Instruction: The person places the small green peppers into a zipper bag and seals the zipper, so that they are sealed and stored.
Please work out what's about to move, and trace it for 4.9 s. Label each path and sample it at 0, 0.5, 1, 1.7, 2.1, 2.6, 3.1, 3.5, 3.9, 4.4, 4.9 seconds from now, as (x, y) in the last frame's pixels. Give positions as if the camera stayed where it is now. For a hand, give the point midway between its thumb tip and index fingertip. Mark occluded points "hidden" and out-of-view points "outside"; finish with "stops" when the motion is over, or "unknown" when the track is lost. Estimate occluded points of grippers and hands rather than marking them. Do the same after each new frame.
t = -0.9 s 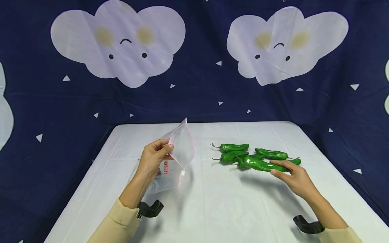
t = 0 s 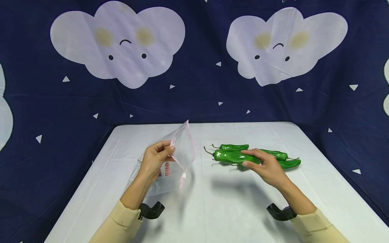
green pepper: (235, 157) (220, 155) (211, 153) (200, 153) (196, 153) (192, 154) (188, 156) (185, 157) (179, 162) (166, 170) (164, 170)
right hand: (243, 158) (227, 155) (217, 153) (206, 151) (202, 151) (197, 151) (190, 152) (186, 154) (185, 155) (189, 154) (200, 153)

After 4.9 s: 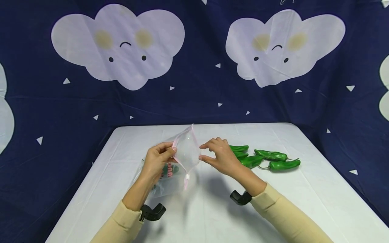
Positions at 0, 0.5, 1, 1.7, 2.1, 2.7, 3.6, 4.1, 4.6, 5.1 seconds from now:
right hand: (200, 154) (216, 156) (231, 155) (249, 157) (253, 159) (254, 161) (253, 163) (253, 165) (254, 163) (251, 161)

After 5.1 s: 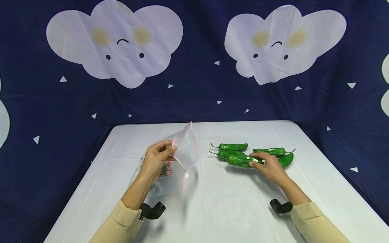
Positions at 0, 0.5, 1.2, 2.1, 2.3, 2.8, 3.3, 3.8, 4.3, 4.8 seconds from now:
green pepper: (244, 161) (237, 158) (229, 154) (213, 150) (208, 150) (200, 151) (194, 153) (190, 154) (186, 157) (176, 165)
right hand: (250, 159) (245, 156) (236, 152) (219, 148) (214, 148) (206, 148) (200, 148) (194, 149) (188, 152) (188, 152)

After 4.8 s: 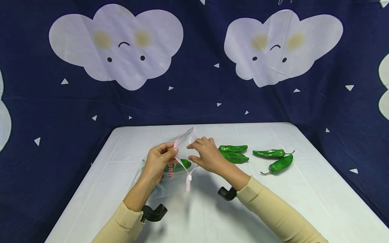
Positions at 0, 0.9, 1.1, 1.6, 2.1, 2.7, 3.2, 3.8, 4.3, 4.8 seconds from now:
right hand: (188, 153) (216, 153) (226, 155) (235, 155) (237, 153) (238, 155) stops

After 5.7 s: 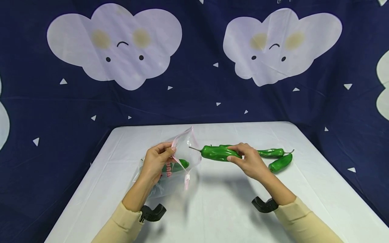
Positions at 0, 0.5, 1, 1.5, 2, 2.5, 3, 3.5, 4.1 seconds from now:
green pepper: (219, 154) (212, 153) (203, 153) (197, 154) (193, 155) (188, 156) (184, 157) (180, 161) (180, 161)
right hand: (228, 154) (219, 152) (210, 152) (203, 151) (198, 153) (190, 155) (185, 155) (188, 154) (206, 148)

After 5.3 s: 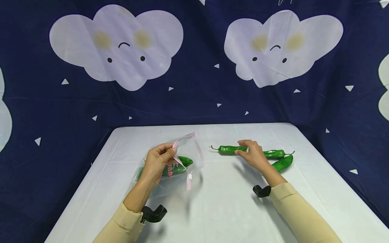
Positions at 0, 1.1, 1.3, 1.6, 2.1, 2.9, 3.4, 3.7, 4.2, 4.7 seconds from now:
green pepper: (232, 150) (232, 148) (232, 148) (232, 147) (232, 148) (232, 150) (226, 153) (217, 155) (206, 159) (196, 161)
right hand: (237, 147) (237, 148) (236, 150) (237, 150) (237, 150) (238, 151) (232, 154) (223, 156) (211, 158) (200, 160)

